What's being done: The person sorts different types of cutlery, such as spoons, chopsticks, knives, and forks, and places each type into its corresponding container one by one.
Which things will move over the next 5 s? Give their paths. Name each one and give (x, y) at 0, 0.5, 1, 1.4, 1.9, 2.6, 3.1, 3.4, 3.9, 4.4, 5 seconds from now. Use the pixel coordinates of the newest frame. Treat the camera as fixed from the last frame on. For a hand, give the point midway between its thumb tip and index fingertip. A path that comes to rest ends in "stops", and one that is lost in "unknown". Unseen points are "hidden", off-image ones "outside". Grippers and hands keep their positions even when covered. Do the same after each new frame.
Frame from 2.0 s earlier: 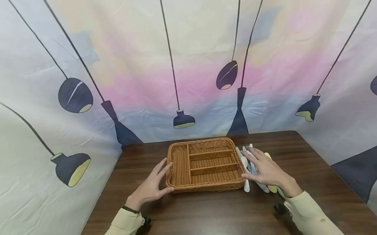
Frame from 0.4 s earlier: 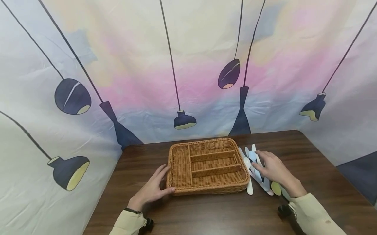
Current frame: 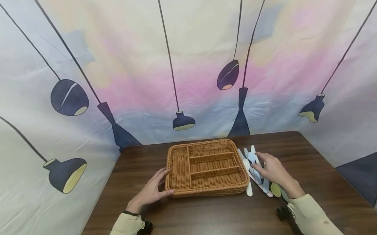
light blue plastic spoon: (255, 167) (255, 167) (255, 167) (255, 167) (258, 165) (259, 163) (256, 156) (250, 153) (242, 154) (232, 159) (223, 169)
right hand: (250, 159) (251, 160) (252, 160) (252, 161) (253, 164) (258, 164) (253, 157) (248, 155) (239, 156) (228, 162) (220, 171)

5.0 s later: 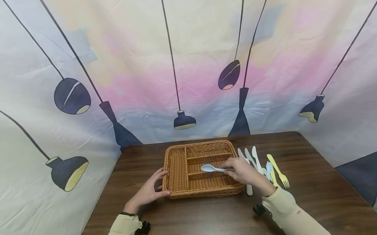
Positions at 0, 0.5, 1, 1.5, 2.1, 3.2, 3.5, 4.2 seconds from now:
light blue plastic spoon: (220, 170) (217, 186) stops
white plastic spoon: (249, 187) (249, 187) (249, 187) (249, 187) (249, 187) (249, 187) (249, 187) (246, 175)
right hand: (217, 172) (215, 174) (216, 172) (219, 164) (228, 156) (242, 158) (241, 161) (241, 164)

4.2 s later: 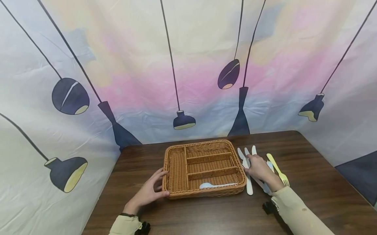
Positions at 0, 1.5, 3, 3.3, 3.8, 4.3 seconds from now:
white plastic spoon: (248, 176) (250, 163) (237, 155) (233, 155) (224, 159) (218, 164)
right hand: (241, 163) (243, 156) (227, 150) (222, 152) (213, 156) (206, 162)

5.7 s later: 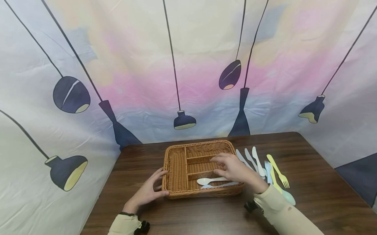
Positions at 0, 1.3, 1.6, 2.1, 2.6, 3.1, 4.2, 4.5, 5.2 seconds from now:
right hand: (207, 166) (238, 148) (245, 147) (258, 149) (265, 159) (267, 168) (269, 174) stops

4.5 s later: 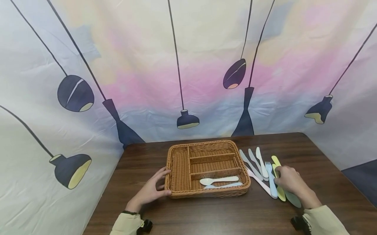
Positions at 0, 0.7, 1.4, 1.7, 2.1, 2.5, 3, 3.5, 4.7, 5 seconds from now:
yellow plastic spoon: (278, 183) (279, 182) (282, 175) (279, 170) (272, 164) (262, 161) (250, 158) (238, 158) (222, 169) (221, 173)
right hand: (273, 176) (275, 176) (275, 168) (271, 164) (265, 160) (254, 155) (242, 154) (231, 157) (215, 168) (214, 170)

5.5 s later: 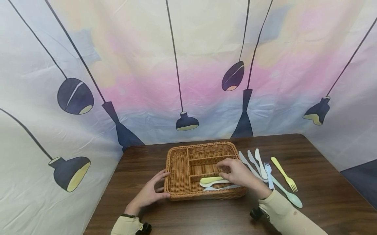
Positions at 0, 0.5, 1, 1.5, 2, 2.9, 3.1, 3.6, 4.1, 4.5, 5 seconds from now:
right hand: (213, 171) (214, 169) (219, 164) (226, 160) (234, 156) (248, 156) (251, 157) (258, 162) (265, 169) (270, 175) (270, 178)

